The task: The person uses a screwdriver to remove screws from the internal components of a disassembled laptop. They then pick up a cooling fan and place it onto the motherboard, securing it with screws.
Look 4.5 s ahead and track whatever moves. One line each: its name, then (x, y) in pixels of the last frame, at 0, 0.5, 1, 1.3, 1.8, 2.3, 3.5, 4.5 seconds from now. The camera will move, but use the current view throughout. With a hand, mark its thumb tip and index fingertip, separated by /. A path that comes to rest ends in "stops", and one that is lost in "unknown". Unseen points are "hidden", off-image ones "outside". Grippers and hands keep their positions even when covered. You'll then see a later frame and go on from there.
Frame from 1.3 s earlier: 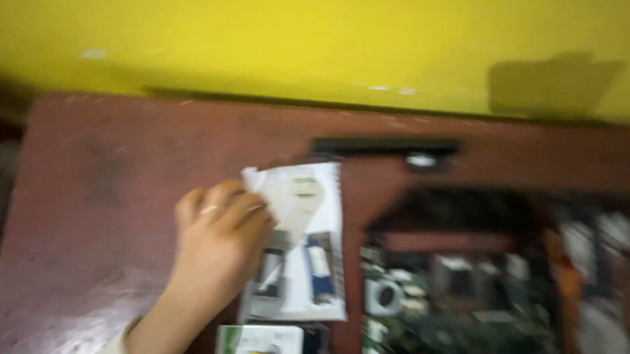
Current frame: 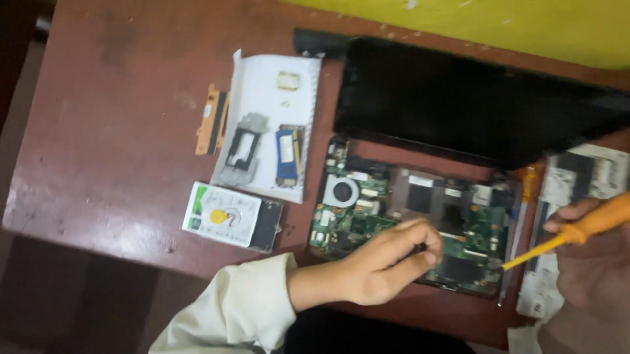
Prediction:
orange screwdriver with red cap: (585, 227) (533, 260) (530, 275) (533, 274) (531, 297) (555, 265) (411, 219) (391, 228)
tiny metal screw: hidden (424, 224) (424, 233) (426, 235) (427, 237) hidden hidden hidden
left hand: (433, 252)/(433, 262) (415, 227)/(419, 225) (417, 236)/(422, 230) (419, 238)/(424, 231) (420, 238)/(426, 235) (400, 233)/(401, 207) (341, 218)/(341, 222) (337, 215)/(334, 225)
right hand: (600, 231)/(578, 215) (552, 271)/(589, 260) (542, 283)/(611, 285) (550, 282)/(593, 275) (542, 306)/(547, 289) (588, 272)/(561, 259) (408, 222)/(408, 212) (387, 241)/(379, 218)

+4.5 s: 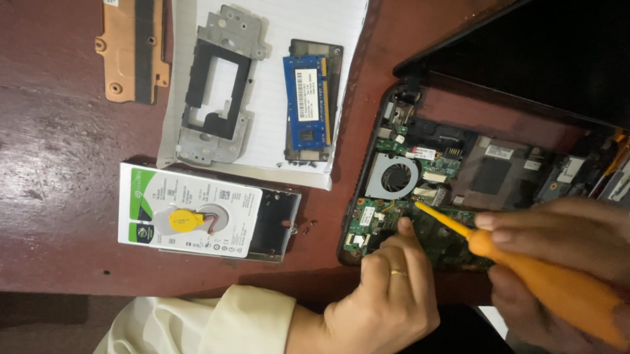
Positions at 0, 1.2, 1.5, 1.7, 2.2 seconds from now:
orange screwdriver with red cap: (512, 258) (486, 263) (554, 288) (562, 313) (583, 310)
left hand: (403, 217)/(395, 231) (411, 255)/(409, 264) (546, 304)/(527, 273) (514, 297)/(538, 293) (423, 237)/(420, 241)
right hand: (500, 273)/(487, 234) (439, 270)/(492, 257) outside/(579, 253) outside (575, 325)/(604, 292)

